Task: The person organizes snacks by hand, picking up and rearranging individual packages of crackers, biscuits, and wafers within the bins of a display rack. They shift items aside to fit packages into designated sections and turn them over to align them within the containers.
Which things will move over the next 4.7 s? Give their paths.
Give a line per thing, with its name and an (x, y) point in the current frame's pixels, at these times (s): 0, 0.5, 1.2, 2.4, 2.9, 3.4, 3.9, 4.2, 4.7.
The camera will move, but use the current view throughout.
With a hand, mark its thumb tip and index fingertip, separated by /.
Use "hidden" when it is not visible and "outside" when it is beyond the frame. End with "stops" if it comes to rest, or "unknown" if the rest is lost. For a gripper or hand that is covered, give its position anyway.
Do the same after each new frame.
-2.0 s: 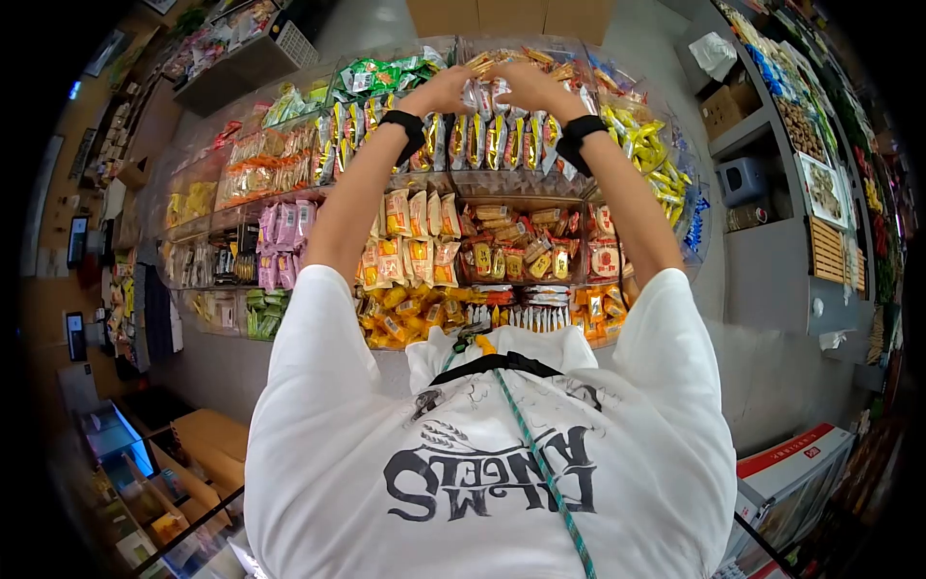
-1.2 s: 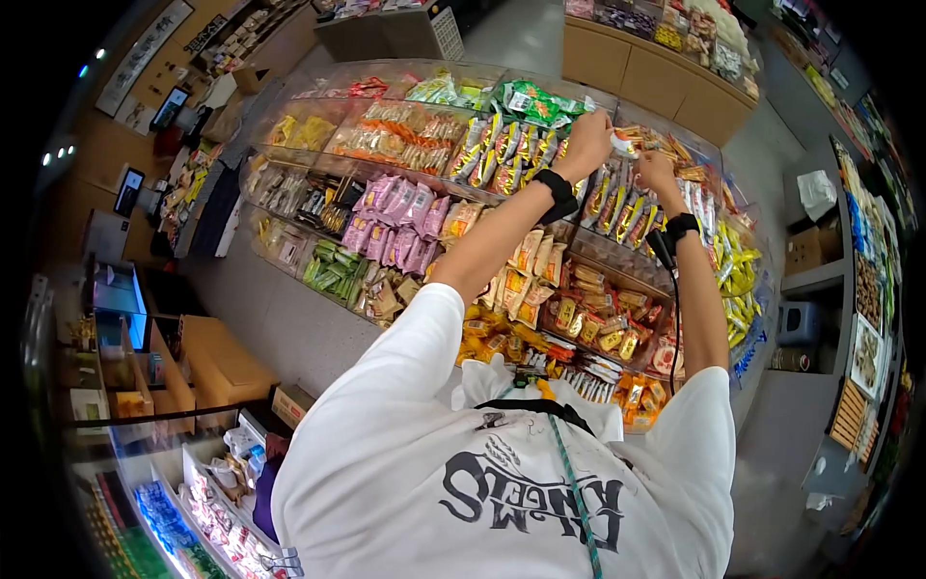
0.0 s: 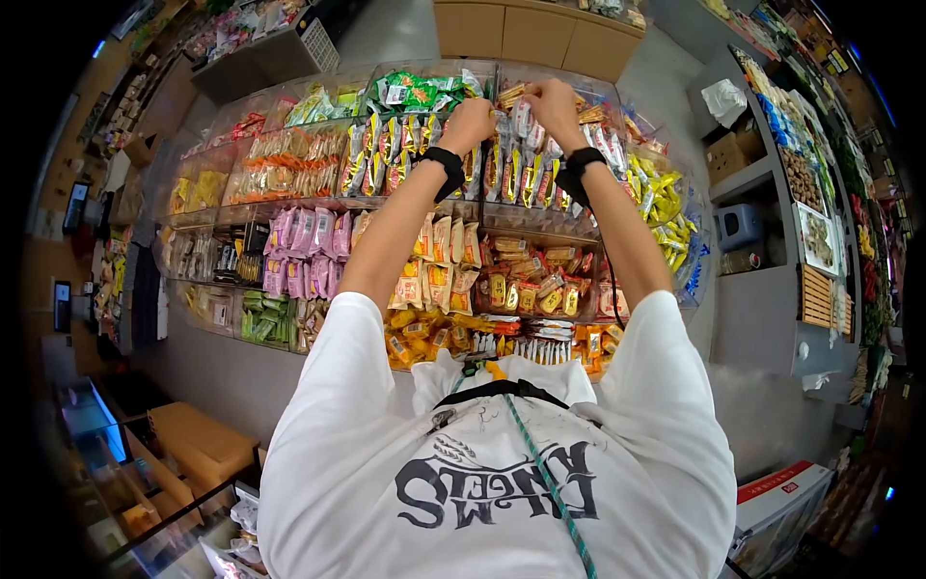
silver and yellow snack packet: (521, 117) (516, 133) (529, 80) (501, 118) hidden hidden hidden hidden hidden
silver and yellow snack packet: hidden hidden hidden hidden hidden (530, 114) (545, 88) (558, 95) (543, 110)
left hand: (498, 114)/(489, 106) (514, 115)/(507, 111) (532, 93)/(523, 82) (496, 117)/(485, 112) (500, 125)/(490, 124) (523, 117)/(508, 105) (534, 100)/(533, 93) (552, 88)/(555, 85) (531, 109)/(532, 96)
right hand: (525, 91)/(529, 92) (536, 133)/(529, 130) (519, 74)/(519, 86) (527, 130)/(508, 129) (521, 129)/(512, 113) (538, 119)/(546, 113) (576, 79)/(569, 76) (571, 86)/(560, 77) (543, 113)/(562, 119)

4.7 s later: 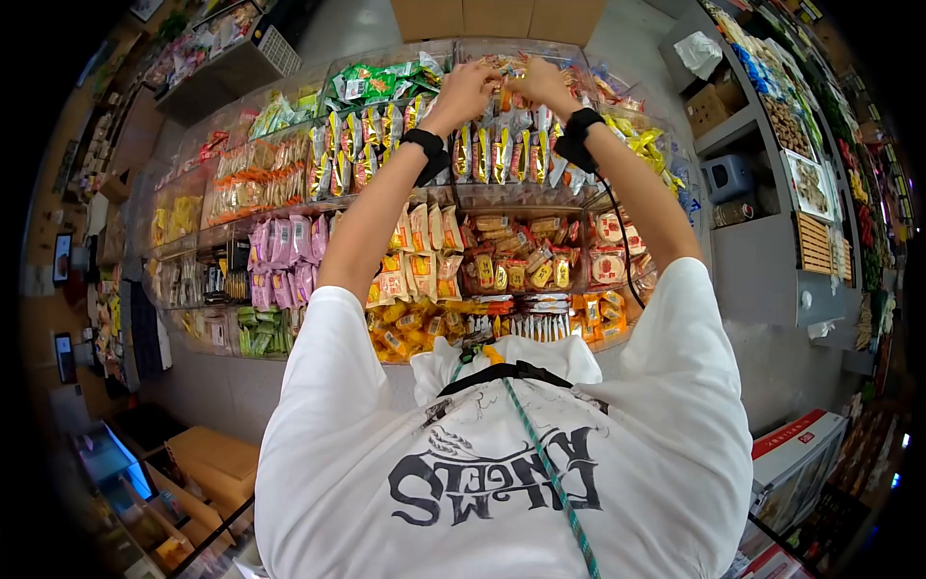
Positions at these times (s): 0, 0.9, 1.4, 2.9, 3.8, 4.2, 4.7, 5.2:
silver and yellow snack packet: hidden (519, 117) (537, 81) (500, 99) hidden hidden hidden hidden
silver and yellow snack packet: hidden hidden hidden hidden (545, 64) (552, 68) (551, 77) (541, 105)
left hand: (492, 82)/(491, 68) (503, 104)/(501, 93) (505, 91)/(509, 81) (493, 94)/(498, 82) (529, 82)/(517, 78) (547, 74)/(532, 59) (534, 81)/(534, 64) (538, 93)/(543, 76)
right hand: (505, 85)/(526, 87) (531, 109)/(527, 106) (554, 64)/(556, 72) (504, 89)/(515, 81) (572, 62)/(565, 54) (570, 62)/(574, 57) (546, 85)/(565, 64) (546, 85)/(555, 90)

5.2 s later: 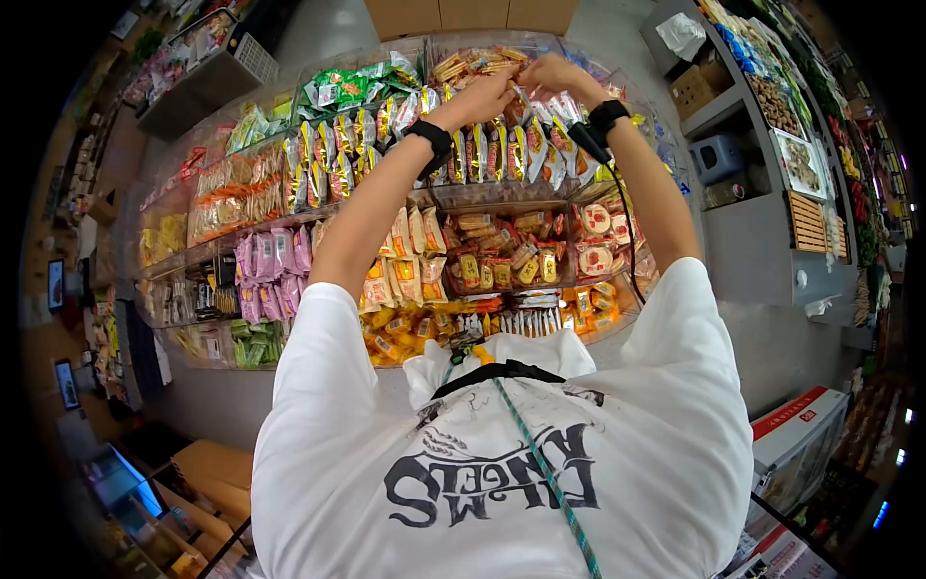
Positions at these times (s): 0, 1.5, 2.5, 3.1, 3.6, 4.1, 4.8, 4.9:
silver and yellow snack packet: hidden (542, 80) (526, 102) hidden hidden hidden hidden hidden
silver and yellow snack packet: hidden hidden hidden (549, 97) (571, 78) (560, 86) hidden hidden
left hand: (511, 86)/(516, 69) (529, 106)/(524, 90) (531, 115)/(533, 76) (535, 117)/(531, 90) (585, 105)/(564, 45) (545, 112)/(548, 72) (546, 105)/(548, 74) (551, 98)/(558, 77)
right hand: (520, 78)/(530, 82) (537, 77)/(558, 62) (528, 103)/(530, 99) (556, 83)/(562, 82) (561, 68)/(551, 71) (554, 85)/(570, 72) (557, 77)/(567, 78) (566, 89)/(579, 87)

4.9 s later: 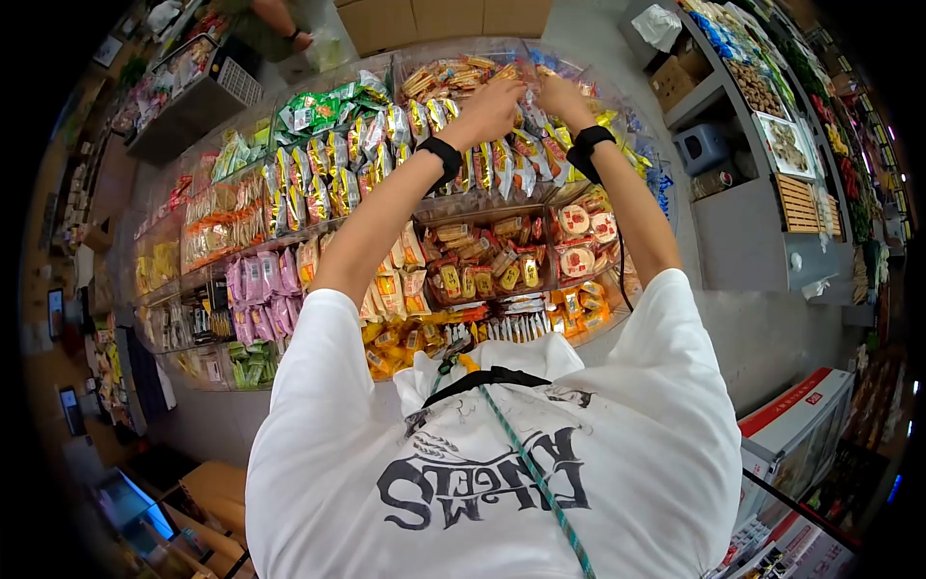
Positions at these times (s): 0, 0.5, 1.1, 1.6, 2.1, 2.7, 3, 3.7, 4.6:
silver and yellow snack packet: (532, 98) (540, 85) (547, 83) (528, 98) (523, 106) hidden hidden hidden hidden
left hand: (514, 103)/(519, 81) (527, 96)/(512, 78) (529, 105)/(536, 95) (521, 121)/(514, 104) (521, 122)/(511, 106) (427, 229)/(432, 223) (450, 260)/(451, 256) (451, 255)/(442, 232) (457, 231)/(445, 237)
right hand: (531, 92)/(545, 88) (554, 80)/(549, 89) (533, 84)/(548, 84) (529, 99)/(542, 104) (530, 93)/(539, 94) (518, 224)/(520, 220) (477, 251)/(457, 230) (473, 244)/(472, 227) (465, 238)/(472, 230)

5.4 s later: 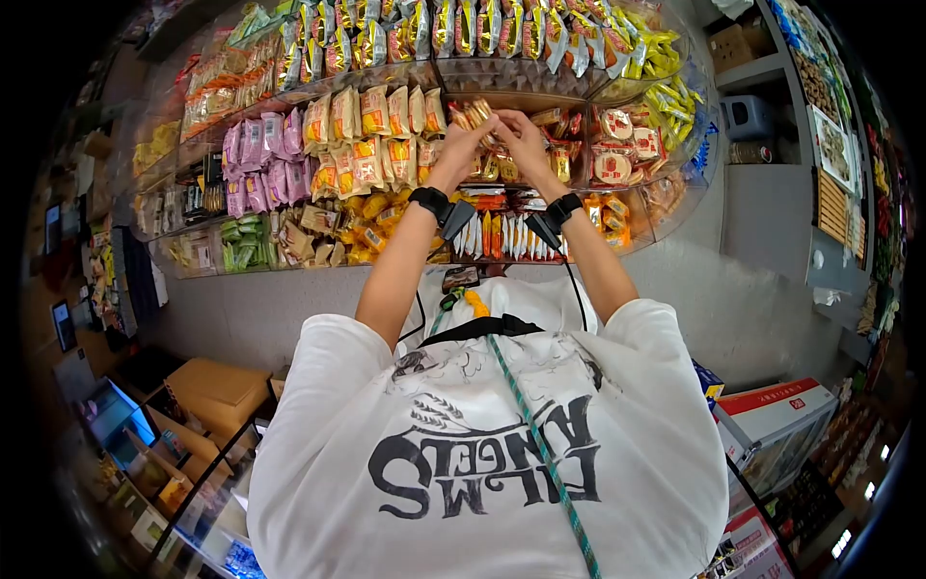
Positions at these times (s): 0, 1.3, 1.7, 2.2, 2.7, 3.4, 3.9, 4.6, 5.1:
stack of red and yellow biscuit packs: (472, 116) (451, 119) (432, 117) (427, 124) (440, 123) (490, 118) (485, 114) (492, 119) (492, 119)
left hand: (494, 113)/(491, 120) (463, 106)/(461, 111) (441, 115)/(413, 118) (442, 117)/(401, 120) (455, 113)/(416, 116) (477, 97)/(480, 120) (481, 147)/(462, 112) (477, 166)/(484, 138) (501, 168)/(485, 172)
right hand: (501, 114)/(500, 105) (480, 117)/(481, 105) (467, 155)/(486, 164) (472, 148)/(481, 155) (491, 123)/(505, 124) (502, 123)/(519, 111) (495, 118)/(516, 109) (525, 112)/(530, 107) (519, 169)/(523, 155)

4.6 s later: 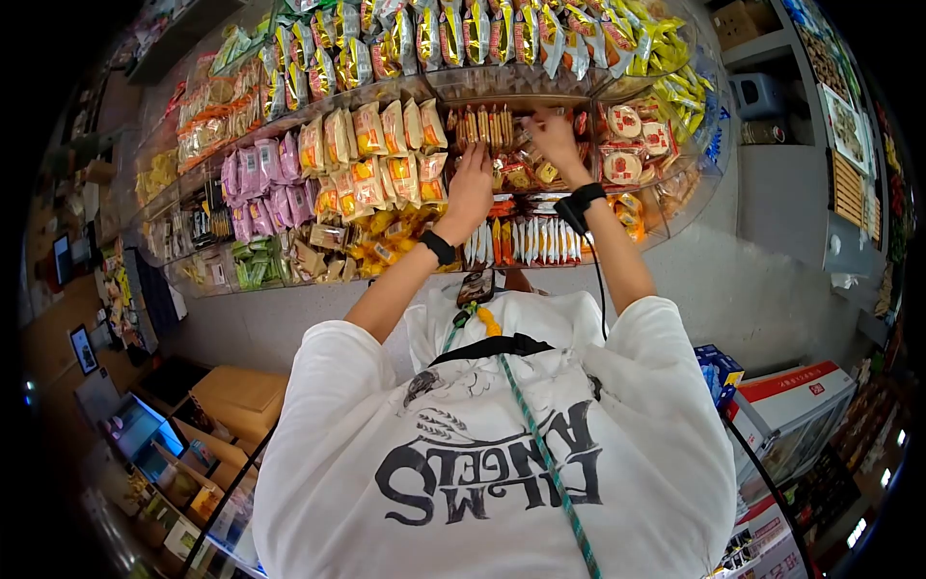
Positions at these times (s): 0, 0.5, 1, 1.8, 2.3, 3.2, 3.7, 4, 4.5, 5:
stack of red and yellow biscuit packs: hidden hidden hidden (499, 172) (510, 161) (485, 163) (515, 159) (516, 154) (528, 178) (494, 157)
red and yellow biscuit pack: hidden hidden hidden (555, 143) (567, 157) (494, 161) hidden hidden hidden hidden
left hand: (480, 178)/(485, 149) (506, 177)/(489, 181) (516, 175)/(492, 181) (500, 173)/(491, 193) (520, 169)/(502, 157) (508, 165)/(503, 166) (538, 167)/(525, 154) (541, 164)/(528, 159) (539, 200)/(517, 161) (517, 162)/(473, 154)
right hand: (526, 117)/(531, 109) (524, 177)/(527, 162) (514, 114)/(534, 109) (563, 152)/(547, 131) (581, 144)/(554, 133) (556, 162)/(541, 145) (536, 149)/(540, 158) (535, 159)/(536, 153) (548, 193)/(547, 179) (555, 163)/(566, 164)

